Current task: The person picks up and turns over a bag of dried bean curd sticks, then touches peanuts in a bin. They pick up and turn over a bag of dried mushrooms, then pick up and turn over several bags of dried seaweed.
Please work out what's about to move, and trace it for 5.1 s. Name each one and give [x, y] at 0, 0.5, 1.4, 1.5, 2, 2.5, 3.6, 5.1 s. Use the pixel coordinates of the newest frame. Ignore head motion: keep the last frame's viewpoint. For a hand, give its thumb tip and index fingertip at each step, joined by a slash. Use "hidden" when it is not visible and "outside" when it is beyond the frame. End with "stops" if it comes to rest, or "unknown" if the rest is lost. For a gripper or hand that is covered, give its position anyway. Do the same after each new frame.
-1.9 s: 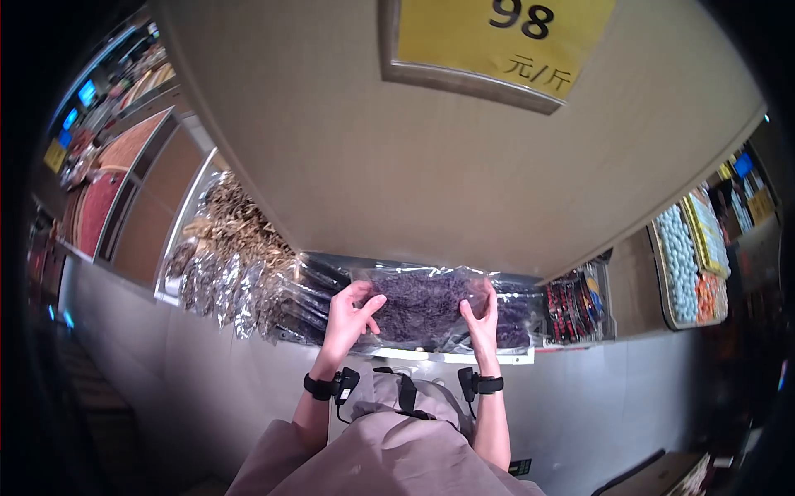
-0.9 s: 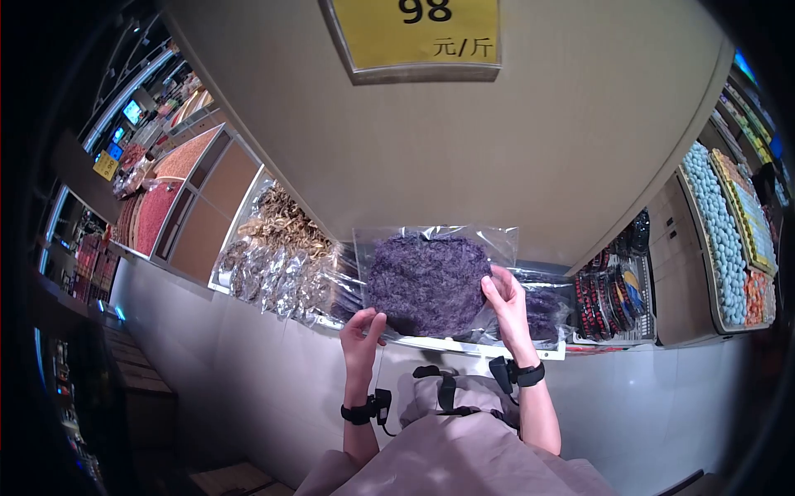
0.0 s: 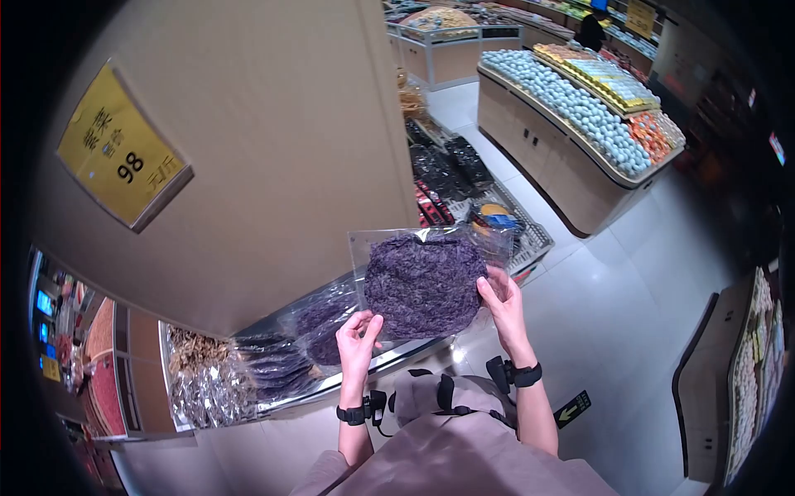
purple seaweed in clear rectangular bag: [424, 285] [552, 276] [656, 217] [651, 212] [595, 162] [567, 136] [534, 207] [542, 237]
round seaweed pack with orange and blue label: [494, 221] [494, 221] [494, 221] [494, 221] [494, 221] [494, 221] [495, 224] [439, 155]
left hand: [379, 316]/[377, 314] [505, 283]/[501, 281] [633, 210]/[628, 209] [630, 204]/[624, 204] [581, 172]/[575, 173] [569, 152]/[563, 155] [567, 214]/[560, 236] [576, 224]/[580, 263]
right hand: [479, 281]/[481, 269] [596, 293]/[592, 285] [677, 237]/[678, 237] [673, 230]/[673, 231] [620, 162]/[615, 158] [595, 133]/[586, 133] [504, 191]/[492, 196] [489, 137]/[474, 137]

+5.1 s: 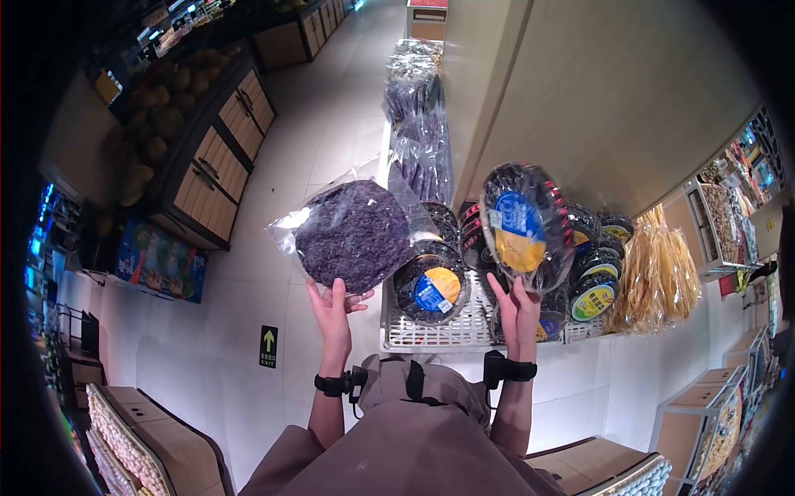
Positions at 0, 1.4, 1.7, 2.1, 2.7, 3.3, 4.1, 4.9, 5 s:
purple seaweed in clear rectangular bag: [353, 236] [388, 225] [389, 228] [392, 228] [395, 228] [391, 228] [406, 230] [412, 232] [415, 231]
round seaweed pack with orange and blue label: [525, 228] [515, 219] [517, 223] [518, 223] [524, 221] [503, 225] [513, 236] [527, 236] [528, 239]
left hand: [337, 281]/[309, 274] [353, 260]/[347, 246] [351, 261]/[347, 248] [353, 261]/[348, 247] [358, 258]/[354, 245] [359, 261]/[353, 248] [372, 262]/[363, 246] [376, 266]/[366, 250] [378, 265]/[367, 247]
right hand: [520, 278]/[527, 261] [519, 270]/[541, 249] [513, 274]/[535, 252] [511, 275]/[533, 253] [514, 275]/[531, 253] [504, 276]/[524, 250] [514, 290]/[535, 266] [528, 289]/[544, 269] [531, 291]/[546, 268]

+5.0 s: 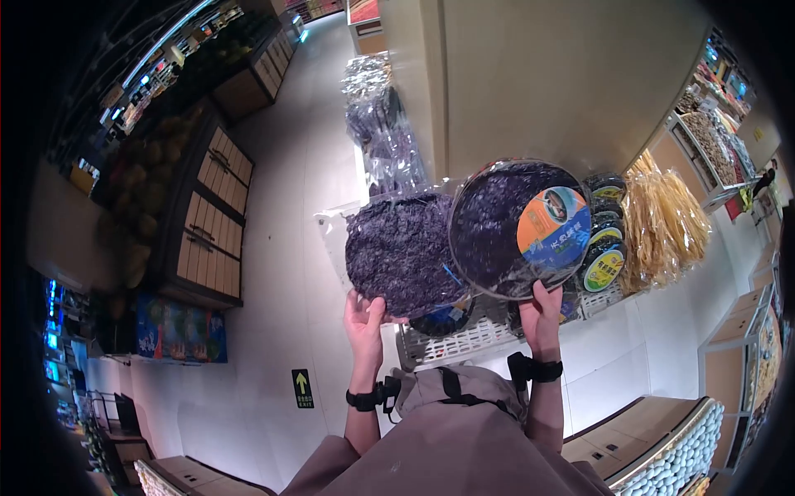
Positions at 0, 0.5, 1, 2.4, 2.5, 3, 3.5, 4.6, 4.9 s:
purple seaweed in clear rectangular bag: [405, 255] [411, 249] [413, 255] [361, 320] [363, 319] [378, 309] [380, 305] [405, 270] [410, 246]
round seaweed pack with orange and blue label: [520, 229] [507, 260] [509, 263] [439, 297] [442, 295] [462, 289] [466, 287] [477, 296] [459, 295]
left hand: [378, 297]/[363, 282] [401, 307]/[384, 283] [400, 313]/[379, 278] [368, 357]/[341, 324] [369, 354]/[343, 324] [379, 352]/[356, 320] [382, 347]/[361, 315] [406, 318]/[400, 292] [411, 315]/[406, 290]
right hand: [533, 284]/[544, 256] [534, 325]/[554, 280] [539, 331]/[557, 285] [488, 305]/[482, 287] [491, 304]/[486, 285] [510, 302]/[510, 280] [511, 300]/[511, 278] [520, 320]/[520, 300] [491, 328]/[499, 311]

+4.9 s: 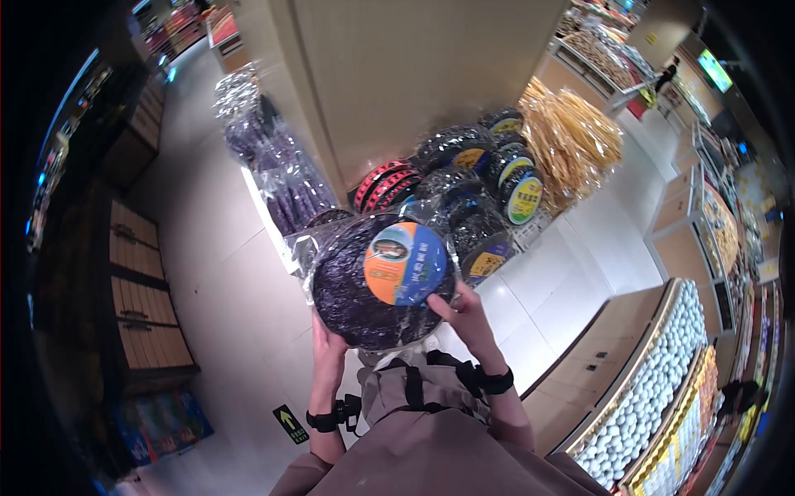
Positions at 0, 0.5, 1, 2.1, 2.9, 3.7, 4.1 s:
purple seaweed in clear rectangular bag: [314, 250] [334, 237] [344, 222] [377, 219] [258, 312] [246, 281] [241, 265]
round seaweed pack with orange and blue label: [383, 281] [354, 284] [372, 266] [406, 284] [328, 349] [313, 334] [305, 326]
round seaweed pack with blue and yellow label: [481, 246] [481, 246] [480, 239] [520, 215] [447, 205] [445, 219] [457, 213]
left hand: [342, 320]/[329, 296] [343, 320]/[320, 301] [373, 299]/[350, 292] [429, 323]/[395, 324] [337, 406]/[307, 393] unknown
right hand: [428, 302]/[430, 281] [458, 298]/[461, 286] [489, 247]/[491, 205] [527, 217]/[521, 189] [495, 236]/[476, 214] [505, 262]/[477, 240] [512, 260]/[483, 242]

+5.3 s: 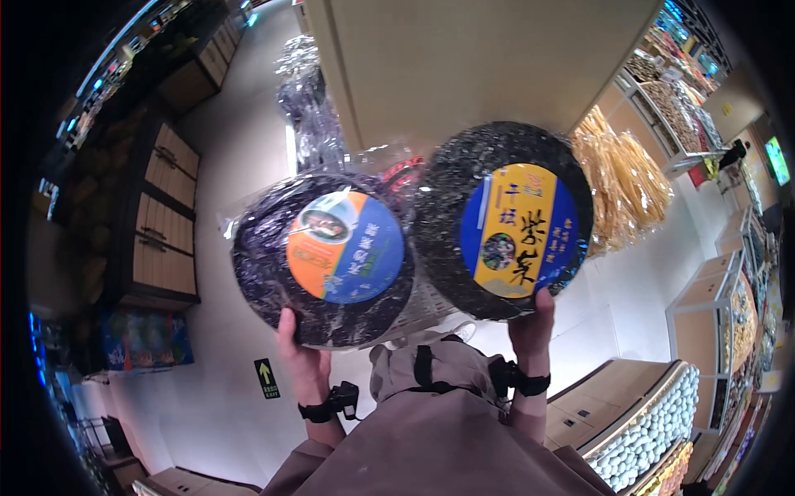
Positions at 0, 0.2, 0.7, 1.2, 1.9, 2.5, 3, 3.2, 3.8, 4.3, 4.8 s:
purple seaweed in clear rectangular bag: [292, 184] [294, 187] [299, 216] [388, 201] [443, 195] [424, 188] [406, 208] [395, 209] [314, 234] [242, 266] [234, 259]
round seaweed pack with orange and blue label: [325, 263] [344, 260] [336, 278] [400, 278] [440, 275] [466, 247] [456, 255] [444, 259] [363, 285] [287, 318] [268, 324]
round seaweed pack with blue and yellow label: [502, 221] [513, 221] [520, 257] [504, 258] [519, 253] [516, 259] stops
round seaweed pack with yellow and green label: [573, 224] [573, 224] [573, 224] [573, 224] [573, 224] [565, 230] [566, 245] [570, 243] [562, 200] [408, 263] [392, 255]
left hand: [280, 312]/[291, 284] [297, 307]/[299, 281] [302, 326]/[298, 308] [386, 333]/[371, 312] [442, 329]/[415, 309] [462, 294]/[435, 280] [452, 301]/[425, 289] [440, 304]/[414, 292] [352, 334]/[332, 318] [280, 368]/[270, 350] [249, 379]/[246, 353]
right hand: [544, 291]/[524, 262] [556, 282]/[532, 259] [543, 288]/[558, 259] [531, 270]/[532, 231] [539, 263]/[537, 223] [575, 230]/[586, 193] [582, 259]/[588, 234] [586, 257]/[593, 236] [580, 231]/[621, 198] [472, 242]/[458, 227] [460, 244]/[451, 226]

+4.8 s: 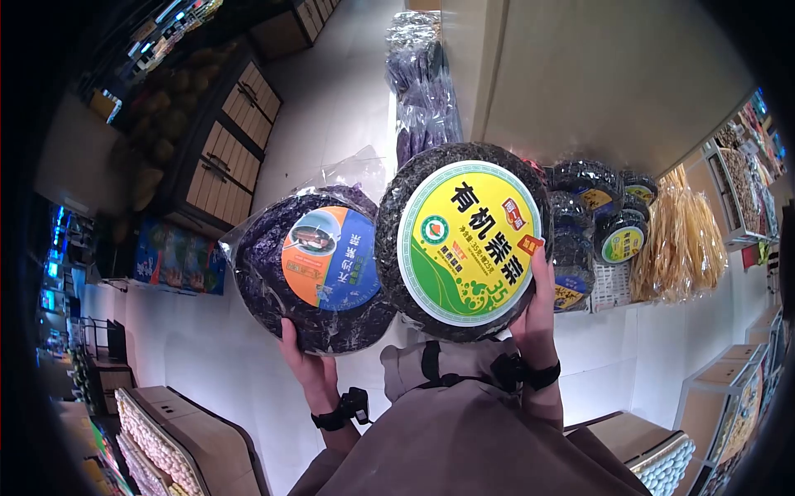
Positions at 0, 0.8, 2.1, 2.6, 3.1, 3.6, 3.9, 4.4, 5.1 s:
purple seaweed in clear rectangular bag: [302, 202] [311, 201] [396, 183] [421, 182] [453, 182] [507, 210] [570, 220] [594, 211] [625, 211]
round seaweed pack with orange and blue label: [317, 275] [335, 267] [403, 261] [419, 264] [438, 267] [489, 308] [556, 319] [579, 303] [612, 301]
round seaweed pack with yellow and green label: [463, 242] [459, 245] [550, 212] [541, 214] [598, 238] [631, 241] [652, 250] [680, 254] [680, 249]
left hand: [280, 323]/[285, 298] [304, 314]/[313, 287] [355, 291]/[362, 270] unknown
right hand: [536, 250]/[529, 230] [551, 267]/[518, 246] [592, 282]/[579, 252] [587, 279]/[598, 254] [642, 318]/[643, 290] [674, 321]/[673, 288] [687, 321]/[685, 297] [708, 326]/[704, 301] [706, 315]/[698, 295]

